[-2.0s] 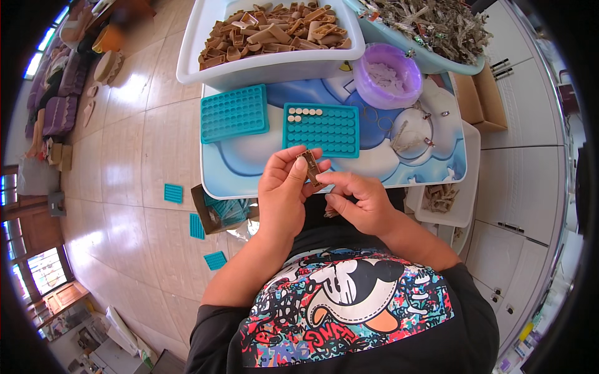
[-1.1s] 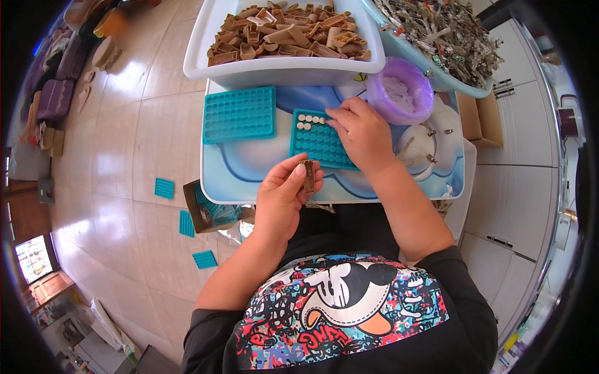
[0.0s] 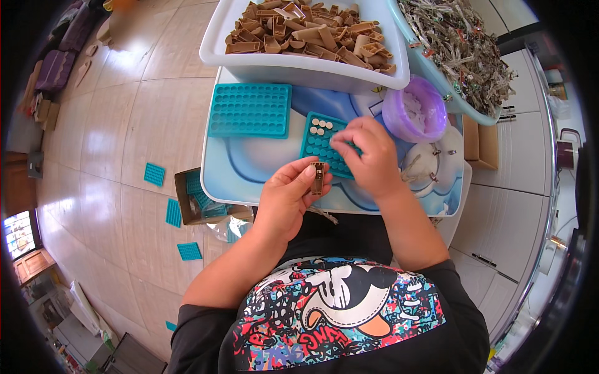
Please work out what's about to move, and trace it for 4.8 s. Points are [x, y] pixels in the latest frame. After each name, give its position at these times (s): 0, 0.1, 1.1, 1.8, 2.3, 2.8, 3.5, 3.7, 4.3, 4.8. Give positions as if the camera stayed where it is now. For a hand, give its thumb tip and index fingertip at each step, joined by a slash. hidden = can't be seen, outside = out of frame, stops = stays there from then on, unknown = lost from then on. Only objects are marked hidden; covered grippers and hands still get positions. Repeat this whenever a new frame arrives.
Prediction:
brown cork-shaped light casing: [318, 179] [317, 178] [316, 180] [312, 186] [311, 191] [326, 197] [332, 200] [332, 199] [339, 196] [359, 202]
bundled LED wire string with circuit board: [327, 216] [327, 216] [329, 216] [325, 218] [325, 221] [336, 229] [342, 231] hidden hidden hidden
brown plastic casing cover: hidden hidden hidden hidden hidden [392, 185] [345, 205] [343, 204] [343, 196] [360, 200]
silver button battery: [332, 143] [323, 162] hidden hidden hidden hidden hidden hidden hidden hidden
silver button battery: [329, 125] [329, 125] [318, 167] hidden hidden hidden hidden hidden hidden hidden
left hand: [310, 165]/[317, 160] [309, 165]/[316, 160] [311, 166]/[317, 162] [306, 169]/[313, 167] [307, 173]/[316, 167] [321, 179]/[329, 175] [319, 173]/[341, 173] [321, 174]/[345, 176] [350, 201]/[344, 171] [348, 223]/[347, 183]
right hand: [337, 145]/[342, 140] [331, 162]/[337, 157] [327, 170]/[333, 165] [352, 128]/[350, 110] [336, 29]/[343, 18] [386, 196]/[385, 181] [343, 225]/[356, 181] [341, 222]/[354, 182] [339, 220]/[350, 183] [369, 206]/[366, 188]

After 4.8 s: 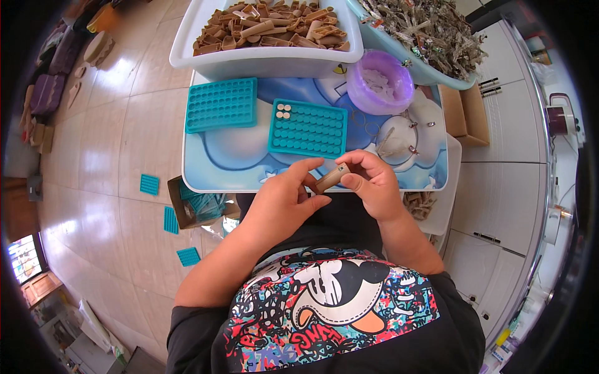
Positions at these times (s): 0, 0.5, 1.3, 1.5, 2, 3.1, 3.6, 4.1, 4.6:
brown cork-shaped light casing: [331, 179] [332, 173] [313, 173] [311, 181] [310, 183] [314, 181] stops
brown plastic casing cover: [332, 177] [333, 172] [314, 173] [312, 181] [311, 183] [314, 181] stops
small clear plastic tab: hidden hidden hidden [377, 75] [354, 126] [323, 171] stops
left hand: [324, 201]/[318, 161] [323, 186]/[321, 176] [302, 165]/[320, 151] [302, 165]/[316, 157] [305, 168]/[316, 162] [307, 165]/[318, 160] [312, 168]/[318, 162] stops
right hand: [341, 181]/[337, 164] [342, 176]/[339, 159] [374, 88]/[371, 80] [383, 82]/[380, 76] [363, 137]/[360, 128] [334, 175]/[335, 169] [336, 179]/[337, 174] [335, 178]/[338, 171] [331, 176]/[337, 172]

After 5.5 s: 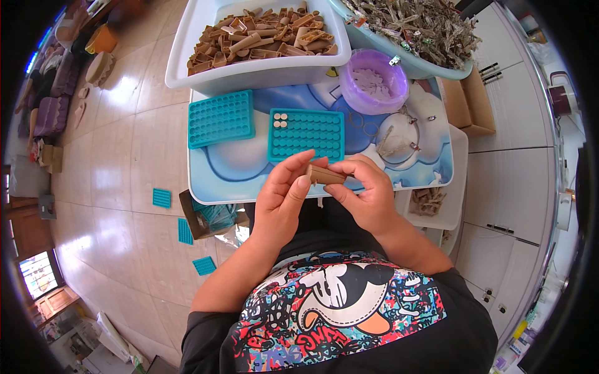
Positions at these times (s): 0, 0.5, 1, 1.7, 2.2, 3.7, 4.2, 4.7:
bundled LED wire string with circuit board: [393, 145] [393, 145] [393, 145] [396, 146] [357, 215] [333, 193] [332, 182] [335, 176]
left hand: [307, 178]/[313, 159] [313, 185]/[318, 172] [300, 167]/[311, 156] [312, 176]/[319, 167] [337, 184]/[351, 184] [328, 198]/[333, 190] [326, 197]/[323, 178] [336, 198]/[330, 173]
right hand: [327, 190]/[331, 170] [331, 193]/[339, 179] [470, 181]/[473, 178] [408, 148]/[408, 141] [378, 201]/[375, 194] [341, 194]/[340, 183] [340, 186]/[345, 177] [342, 177]/[347, 171]

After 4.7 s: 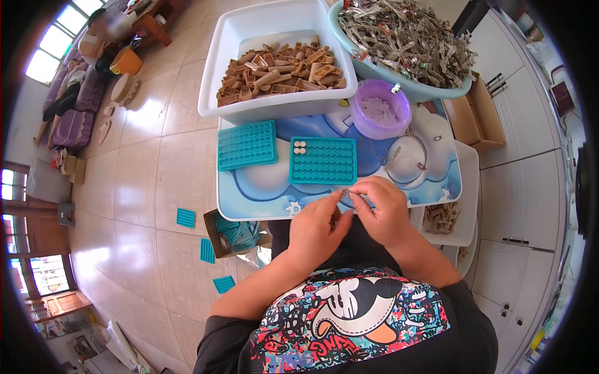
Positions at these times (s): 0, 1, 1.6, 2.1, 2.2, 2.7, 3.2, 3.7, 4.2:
bundled LED wire string with circuit board: [345, 194] [402, 220] [412, 206] [363, 231] [358, 238] [338, 242] [349, 247] [336, 245] [333, 233]
brown cork-shaped light casing: hidden hidden [338, 141] [340, 207] [338, 207] [335, 208] [337, 211] [328, 207] [320, 197]
left hand: [348, 215]/[342, 192] [271, 80]/[266, 75] [331, 137]/[335, 134] [334, 191]/[340, 186] [330, 190]/[338, 185] [325, 193]/[337, 185] [326, 196]/[341, 188] [320, 194]/[330, 188] [308, 187]/[314, 179]
right hand: [353, 195]/[357, 189] [384, 206]/[380, 205] [396, 191]/[391, 191] [357, 197]/[355, 195] [352, 200]/[352, 197] [343, 197]/[344, 190] [346, 200]/[346, 194] [337, 204]/[346, 196] [328, 223]/[333, 213]

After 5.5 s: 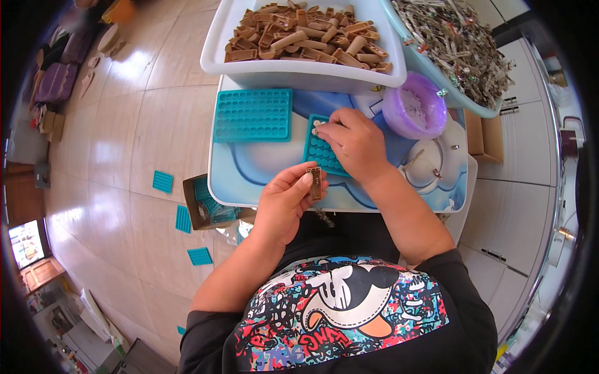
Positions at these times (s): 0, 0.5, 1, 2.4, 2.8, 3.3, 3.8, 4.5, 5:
bundled LED wire string with circuit board: [324, 218] [334, 216] [328, 214] [329, 213] [330, 217] [322, 222] [328, 218] [337, 232] [333, 230]
brown cork-shaped light casing: [315, 183] [315, 180] [316, 180] [316, 181] [315, 181] [309, 187] [311, 187] [324, 199] [330, 199]
silver button battery: [319, 132] [312, 172] hidden hidden hidden hidden hidden hidden hidden
silver button battery: [314, 132] [314, 132] [314, 132] [315, 169] hidden hidden hidden hidden hidden
left hand: [307, 172]/[313, 164] [309, 171]/[314, 162] [308, 170]/[316, 160] [309, 170]/[314, 161] [309, 172]/[314, 163] [303, 172]/[311, 169] [305, 172]/[312, 167] [316, 176]/[333, 172] [331, 189]/[336, 173]
right hand: [324, 135]/[324, 130] [323, 177]/[325, 171] [329, 137]/[333, 132] [324, 169]/[329, 164] [321, 176]/[324, 170] [349, 63]/[348, 55] [284, 48]/[302, 37] [341, 218]/[343, 186] [343, 217]/[340, 186]

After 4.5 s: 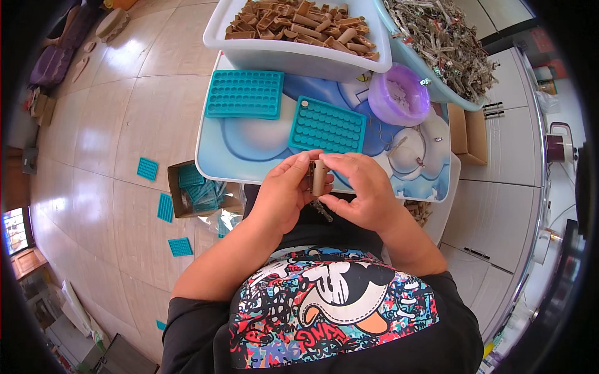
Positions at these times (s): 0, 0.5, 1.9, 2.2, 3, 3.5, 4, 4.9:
bundled LED wire string with circuit board: [322, 210] [319, 208] [314, 220] stops
brown cork-shaped light casing: [311, 178] [316, 176] [342, 175] [347, 187] [324, 191] [323, 184] [316, 182] [325, 181]
brown plastic casing cover: [319, 178] [319, 171] [343, 173] [347, 186] [325, 191] [324, 184] [317, 182] [325, 181]
small clear plastic tab: hidden hidden hidden hidden hidden hidden [392, 84] [342, 173]
left hand: [304, 153]/[321, 152] [318, 166]/[323, 153] [330, 175]/[341, 185] [339, 193]/[339, 176] [321, 176]/[334, 171] [318, 169]/[330, 163] [313, 165]/[326, 158] [317, 163]/[331, 160]
right hand: [327, 195]/[331, 158] [329, 195]/[327, 161] [353, 180]/[345, 160] [354, 196]/[353, 176] [397, 152]/[396, 144] [393, 88]/[390, 85] [398, 89]/[397, 89] [350, 177]/[355, 172]

